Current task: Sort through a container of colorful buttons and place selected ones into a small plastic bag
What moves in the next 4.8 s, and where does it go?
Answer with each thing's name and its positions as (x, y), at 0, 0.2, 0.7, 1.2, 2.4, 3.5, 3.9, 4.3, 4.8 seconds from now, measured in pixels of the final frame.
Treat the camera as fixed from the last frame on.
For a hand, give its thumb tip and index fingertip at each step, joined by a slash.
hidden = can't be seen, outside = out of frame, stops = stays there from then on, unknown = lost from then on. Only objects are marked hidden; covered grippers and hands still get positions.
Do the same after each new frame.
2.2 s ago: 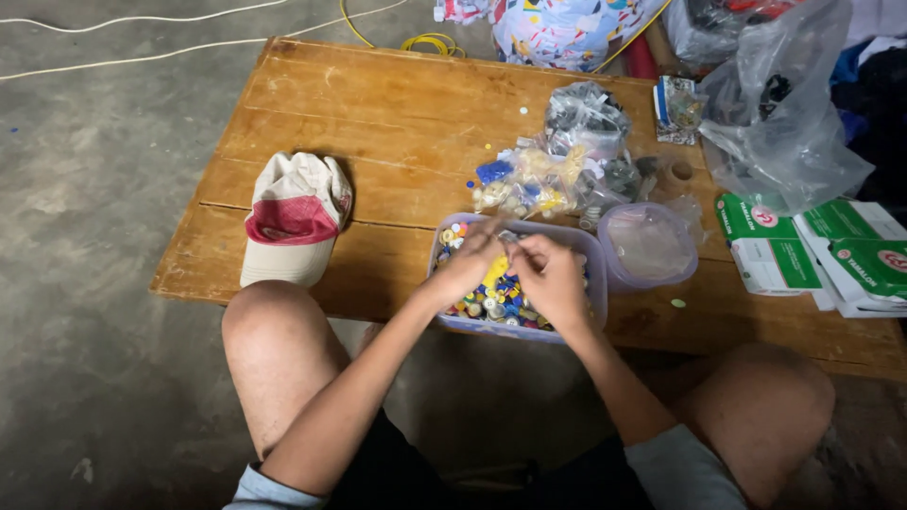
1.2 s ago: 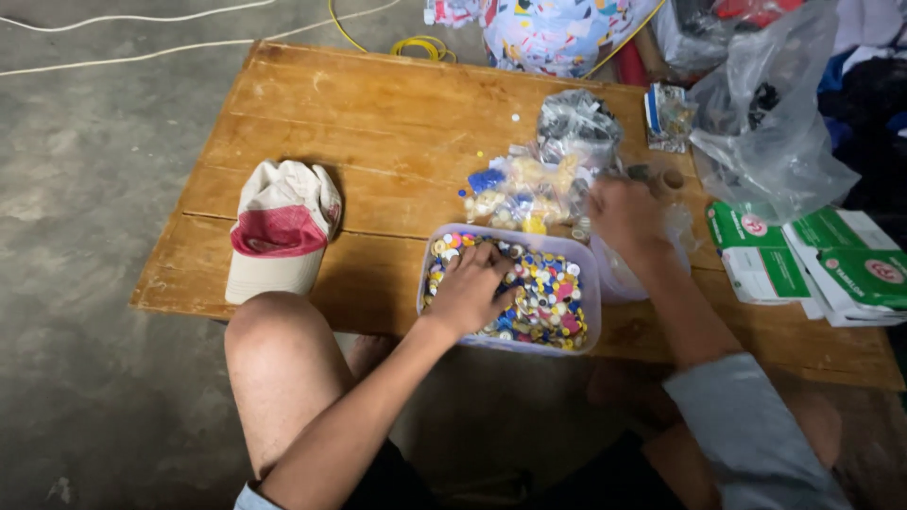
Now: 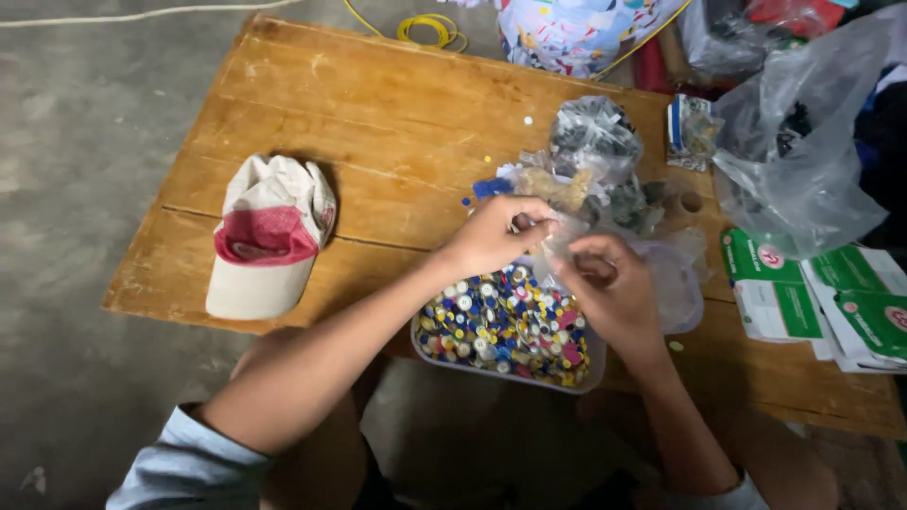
small clear plastic bag: (556, 246) (530, 267) (514, 266) (518, 247) (504, 270) (508, 253) (508, 246) (517, 240) (518, 228)
left hand: (556, 227)/(560, 220) (543, 239)/(548, 239) (536, 228)/(527, 237) (568, 240)/(560, 237) (535, 250)/(530, 274) (527, 233)/(526, 251) (531, 243)/(535, 230) (532, 263)/(553, 218) (531, 246)/(533, 193)
right hand: (553, 267)/(573, 249) (563, 259)/(583, 233) (544, 242)/(549, 226) (551, 250)/(566, 243) (527, 266)/(534, 257) (541, 261)/(533, 245) (545, 250)/(534, 248) (543, 244)/(534, 246) (541, 240)/(551, 225)

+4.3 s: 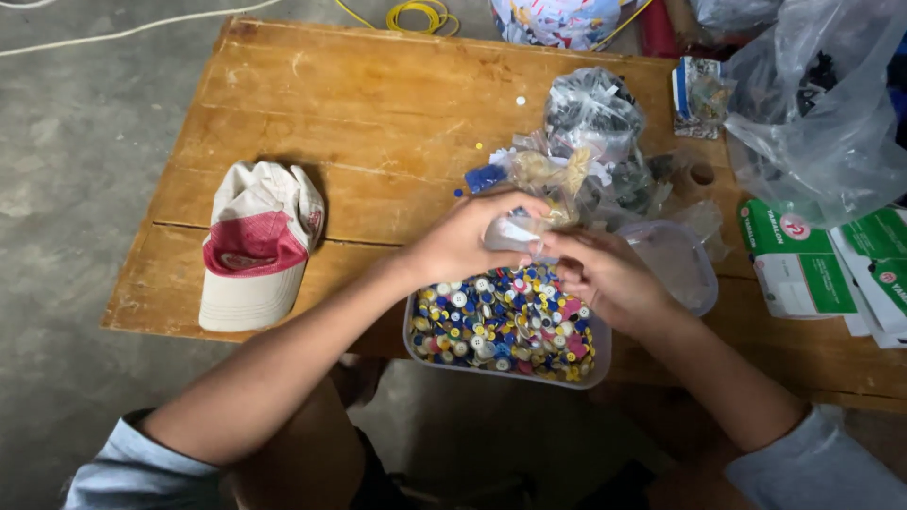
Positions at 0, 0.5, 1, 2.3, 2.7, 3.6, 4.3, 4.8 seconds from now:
small clear plastic bag: (516, 235) (517, 223) (527, 209) (499, 268) (491, 273) (491, 253) (485, 258) (485, 262)
left hand: (532, 261)/(553, 212) (530, 243)/(531, 185) (510, 184)/(500, 181) (521, 213)/(520, 229) (533, 255)/(531, 269) (505, 256)/(488, 263) (506, 258)/(493, 256) (518, 261)/(504, 273)
right hand: (544, 239)/(536, 240) (542, 234)/(553, 217) (550, 231)/(550, 224) (527, 267)/(520, 260) (518, 265)/(518, 264) (527, 290)/(525, 263) (470, 340)/(504, 270) (499, 303)/(502, 271)

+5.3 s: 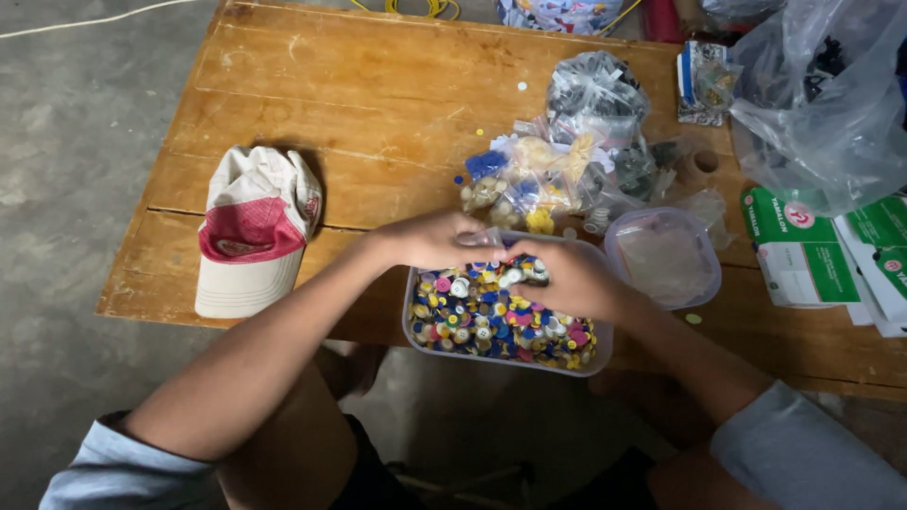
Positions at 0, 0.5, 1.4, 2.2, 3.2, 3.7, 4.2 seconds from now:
small clear plastic bag: (482, 239) (485, 247) (488, 245) (487, 252) (485, 254) stops
left hand: (505, 250)/(485, 255) (502, 264)/(481, 264) (504, 256)/(487, 255) (497, 278)/(495, 250) (488, 272)/(492, 258) (497, 293)/(498, 247) (477, 275)/(494, 255)
right hand: (510, 291)/(504, 256) (531, 275)/(512, 265) (524, 281)/(512, 263) (530, 269)/(512, 251) (528, 271)/(514, 247) (532, 267)/(525, 263) (528, 279)/(530, 279)

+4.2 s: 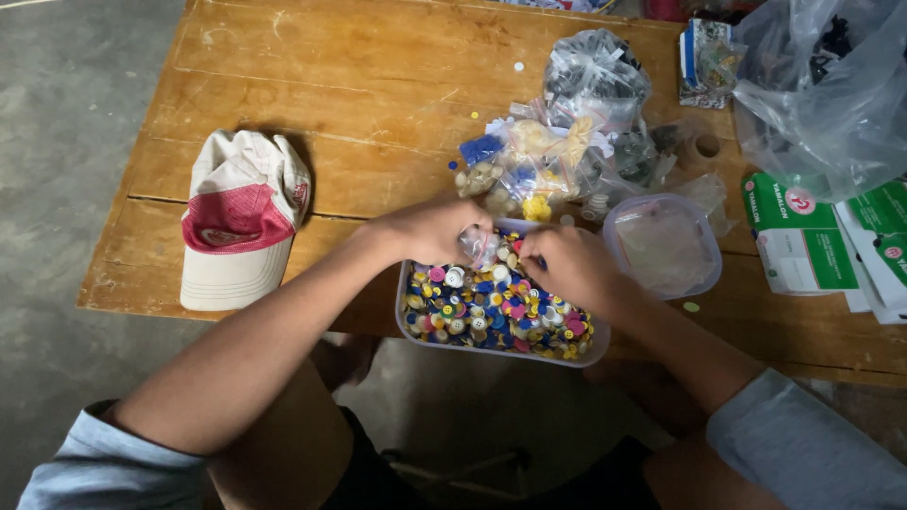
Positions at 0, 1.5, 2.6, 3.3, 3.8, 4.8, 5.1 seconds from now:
small clear plastic bag: (478, 246) (479, 238) (487, 243) (489, 236) (494, 228) (494, 221) (495, 220)
left hand: (472, 264)/(489, 243) (481, 252)/(493, 245) (503, 268)/(497, 251) (504, 249)/(507, 232) (508, 234)/(525, 210) (519, 234)/(526, 218) (519, 237)/(520, 218)
right hand: (524, 267)/(526, 267) (518, 286)/(518, 278) (516, 246)/(506, 234) (517, 241)/(510, 220) (530, 226)/(522, 211) (527, 234)/(515, 221) (523, 236)/(512, 217)

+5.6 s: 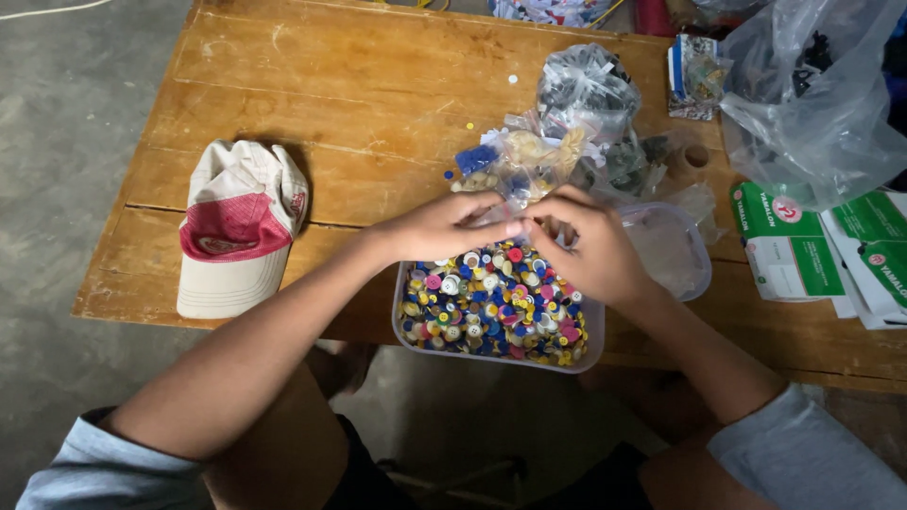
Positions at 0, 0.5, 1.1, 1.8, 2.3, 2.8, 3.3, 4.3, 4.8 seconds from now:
small clear plastic bag: (496, 218) (480, 247) (477, 246) (446, 271) (451, 263) (456, 220) (428, 242) (465, 262) (461, 261)
left hand: (517, 227)/(511, 225) (491, 267)/(483, 245) (494, 270)/(480, 245) (474, 275)/(458, 258) (487, 260)/(476, 250) (494, 219)/(488, 229) (459, 215)/(459, 237) (503, 279)/(497, 246) (491, 246)/(478, 237)
right hand: (530, 228)/(520, 222) (532, 281)/(534, 273) (534, 267)/(540, 280) (497, 288)/(493, 283) (475, 328)/(461, 312) (506, 295)/(506, 285) (491, 289)/(476, 271) (510, 274)/(515, 275) (530, 263)/(518, 252)

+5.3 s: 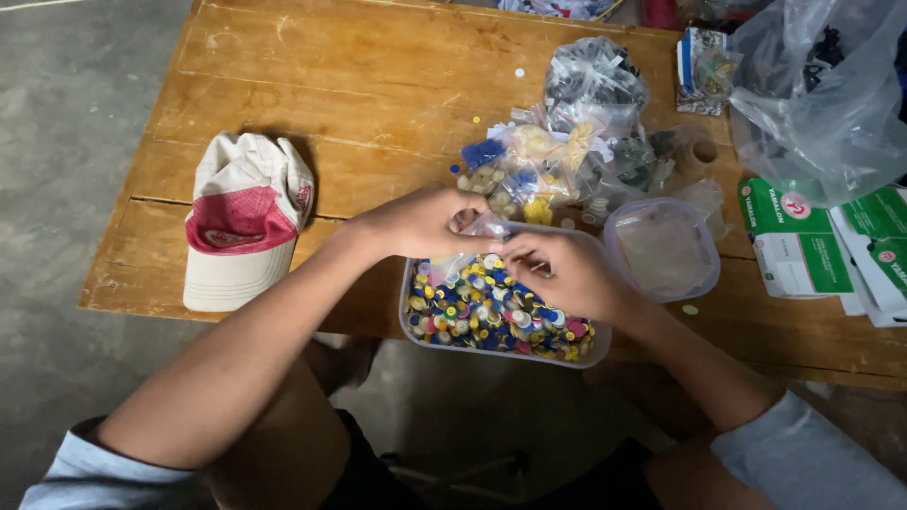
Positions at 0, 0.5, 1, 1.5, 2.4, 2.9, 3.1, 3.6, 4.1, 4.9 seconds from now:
small clear plastic bag: (462, 251) (464, 252) (462, 256) (464, 256) (463, 260) (462, 262) (461, 262) (461, 263) (460, 265) (478, 261)
left hand: (504, 246)/(489, 226) (500, 246)/(486, 230) (499, 253)/(484, 233) (498, 259)/(488, 229) (494, 265)/(486, 233) (497, 270)/(487, 241) (494, 269)/(485, 242) (495, 274)/(486, 243) (497, 278)/(486, 244) (504, 276)/(498, 243)
right hand: (509, 265)/(501, 256) (510, 284)/(499, 273) (528, 284)/(529, 285) (520, 271)/(518, 272) (507, 276)/(506, 265) (497, 283)/(492, 279) (497, 277)/(496, 273) (501, 285)/(504, 283) (502, 282)/(508, 284) (518, 249)/(512, 240)

